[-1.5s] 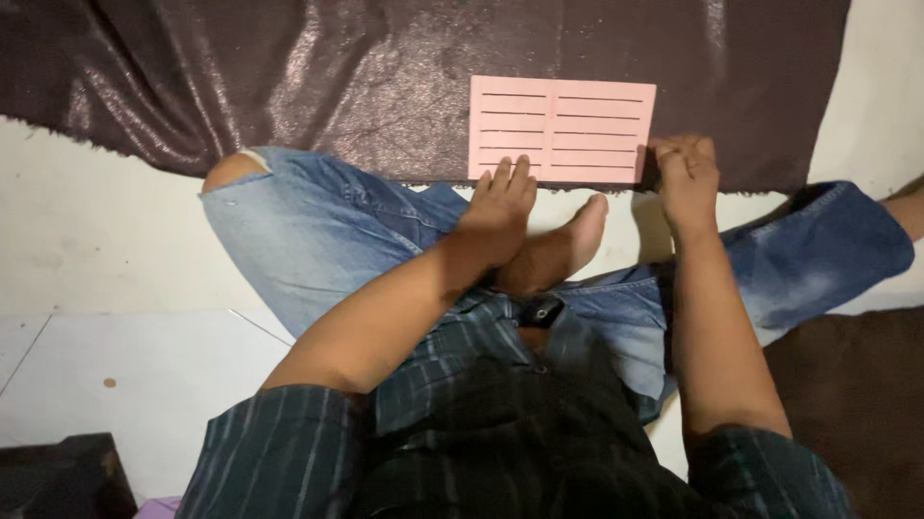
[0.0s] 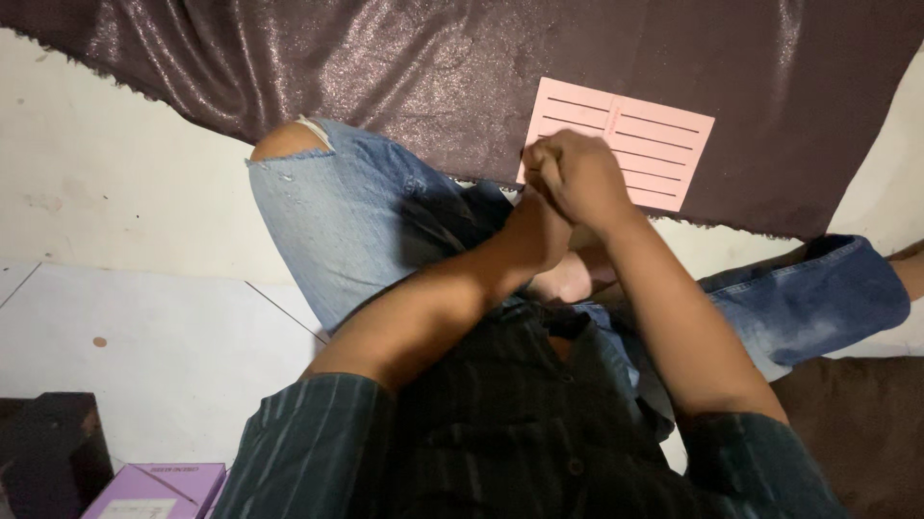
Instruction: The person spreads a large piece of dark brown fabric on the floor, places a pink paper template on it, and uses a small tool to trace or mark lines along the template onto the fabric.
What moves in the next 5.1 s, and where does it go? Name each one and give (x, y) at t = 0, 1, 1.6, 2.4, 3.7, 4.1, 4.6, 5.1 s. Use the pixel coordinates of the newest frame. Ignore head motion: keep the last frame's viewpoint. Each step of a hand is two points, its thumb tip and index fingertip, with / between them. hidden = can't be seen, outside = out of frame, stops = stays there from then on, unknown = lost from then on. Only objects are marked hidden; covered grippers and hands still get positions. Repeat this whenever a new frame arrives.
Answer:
thin gold marking tool: (534, 169) (526, 179) (528, 178) (551, 104) (562, 79) (603, 86) (633, 94) (701, 110)
left hand: (572, 222)/(576, 206) (574, 205)/(575, 172) (572, 210)/(579, 182) (565, 178)/(576, 153) (565, 173)/(564, 148) (567, 176)/(575, 127) (570, 173)/(577, 123) (571, 180)/(585, 128)
right hand: (547, 154)/(541, 150) (536, 174)/(530, 174) (531, 179)/(530, 178) (551, 103)/(555, 103) (568, 80)/(563, 77) (599, 86)/(597, 85) (631, 93)/(629, 91) (704, 109)/(704, 111)

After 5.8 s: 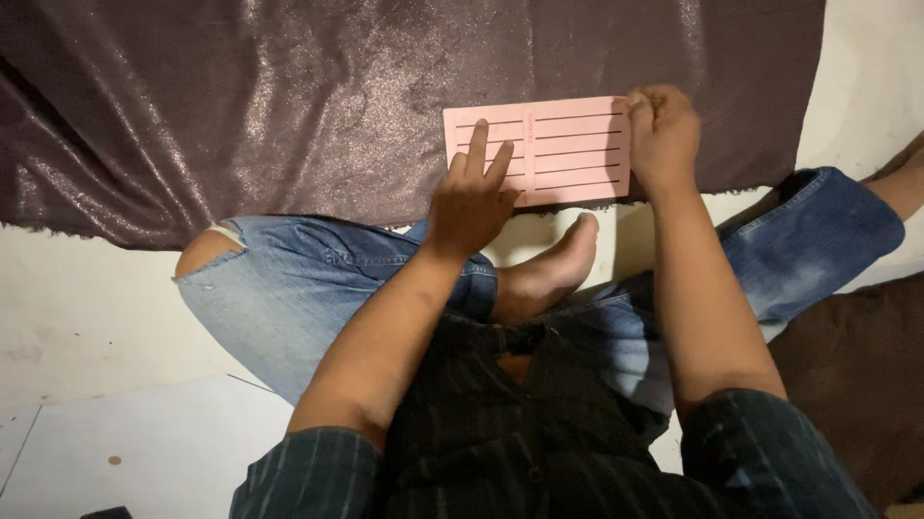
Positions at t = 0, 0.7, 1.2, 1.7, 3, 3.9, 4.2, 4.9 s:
thin gold marking tool: (637, 95) (467, 103) (628, 92) (652, 95) (647, 190) (649, 149) (648, 193) (637, 194)
right hand: (640, 97)/(641, 97) (469, 106)/(467, 106) (629, 90)/(631, 83) (656, 91)/(659, 92) (649, 184)/(651, 186) (652, 149)/(652, 149) (651, 194)/(649, 191) (635, 194)/(628, 191)

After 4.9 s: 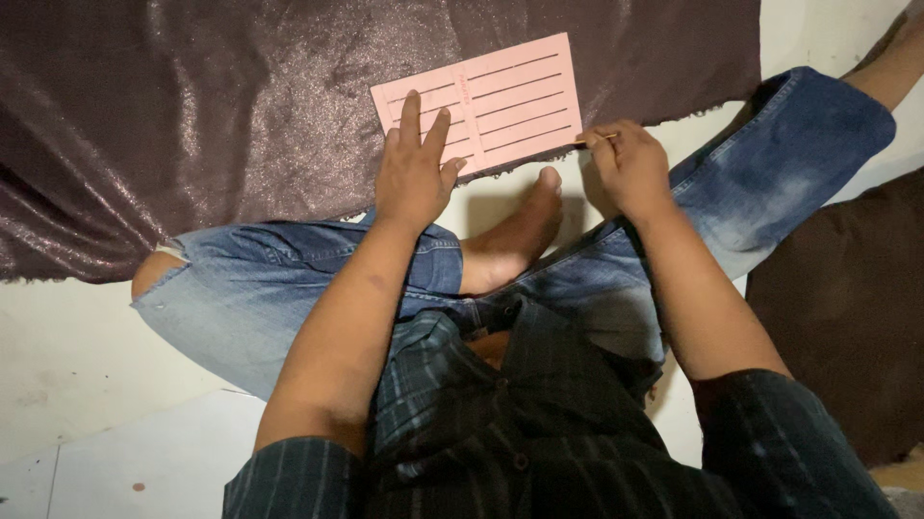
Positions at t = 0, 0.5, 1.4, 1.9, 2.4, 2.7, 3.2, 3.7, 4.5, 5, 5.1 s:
thin gold marking tool: (593, 138) (592, 135) (507, 164) (463, 181) (438, 184) (451, 179) (423, 190) (428, 190) (427, 189) (452, 177) (432, 187)
left hand: (458, 167)/(446, 114) (454, 168)/(444, 117) (410, 176)/(432, 122) (404, 172)/(429, 122) (406, 172)/(415, 117) stops
right hand: (590, 138)/(584, 137) (586, 130)/(584, 131) (508, 163)/(508, 173) (474, 186)/(467, 181) (444, 191)/(439, 184) (452, 184)/(451, 179) (429, 196)/(423, 190) (429, 198)/(424, 193) (443, 201)/(440, 199) (460, 187)/(462, 192) (453, 210)/(453, 202)

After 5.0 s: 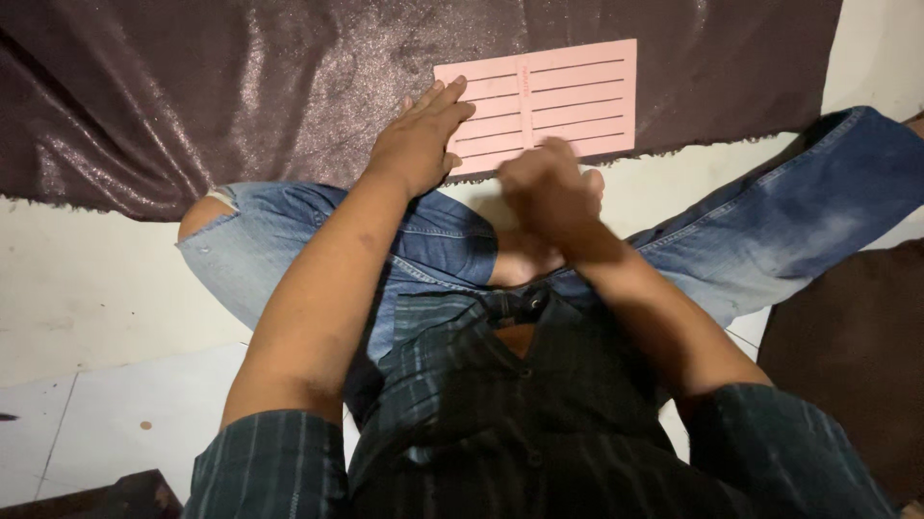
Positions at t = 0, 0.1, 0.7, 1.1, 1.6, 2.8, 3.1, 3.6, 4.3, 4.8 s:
thin gold marking tool: (501, 172) (478, 178) (626, 153) (542, 166) (552, 166) (558, 153) (553, 147) (571, 145) (563, 145) (601, 120)
right hand: (507, 182)/(509, 187) (495, 204)/(497, 196) (621, 153)/(614, 151) (547, 171)/(544, 172) (557, 176)/(551, 167) (563, 161)/(561, 153) (555, 152)/(554, 151) (569, 157)/(570, 155) (567, 150)/(569, 151) (604, 119)/(599, 117)

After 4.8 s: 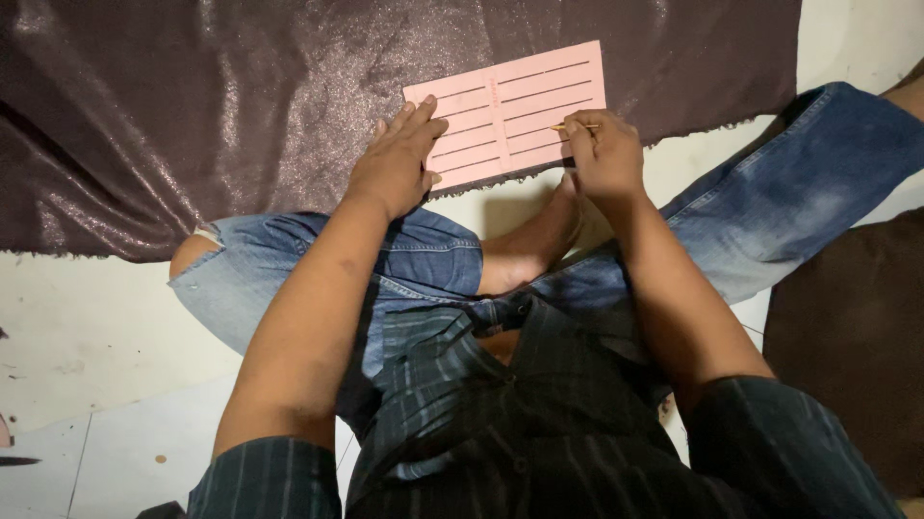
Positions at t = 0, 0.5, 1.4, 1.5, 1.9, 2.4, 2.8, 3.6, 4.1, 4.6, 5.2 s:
thin gold marking tool: (572, 125) (605, 112) (589, 117) (610, 108) (604, 97) (603, 93) (604, 89) (607, 79) (512, 101) stops
right hand: (575, 124)/(570, 122) (600, 114)/(600, 112) (589, 115)/(584, 117) (615, 99)/(617, 103) (608, 91)/(608, 93) (602, 88)/(600, 92) (603, 86)/(597, 88) (623, 74)/(616, 80) (523, 109)/(518, 106) (527, 100)/(521, 100) (523, 97)/(519, 100)

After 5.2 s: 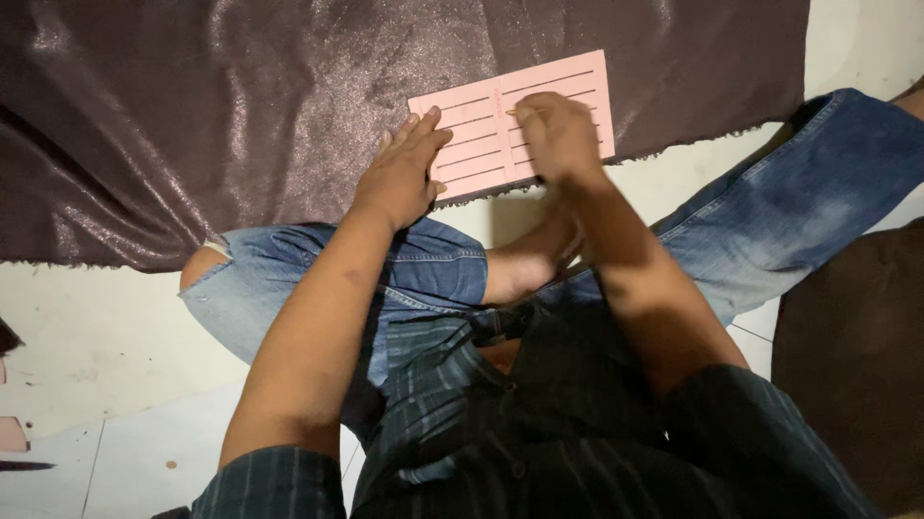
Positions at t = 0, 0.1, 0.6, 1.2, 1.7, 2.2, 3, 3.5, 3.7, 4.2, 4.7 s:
thin gold marking tool: (521, 111) (569, 96) (614, 67) (580, 70) (572, 77) (529, 81) (467, 99) (478, 98) (507, 90) (514, 108) (516, 101)
left hand: (438, 190)/(447, 135) (437, 190)/(447, 134) (438, 190)/(449, 133) (438, 190)/(448, 134) (437, 189)/(448, 134) (434, 190)/(447, 134) (440, 189)/(426, 126) (439, 188)/(427, 127) (441, 188)/(428, 125) stops
right hand: (528, 111)/(524, 112) (580, 95)/(572, 94) (633, 58)/(626, 64) (584, 63)/(581, 65) (576, 68)/(571, 72) (529, 77)/(527, 77) (471, 91)/(463, 96) (481, 96)/(481, 96) (516, 79)/(513, 83) (517, 103)/(518, 104) (511, 97)/(514, 99)

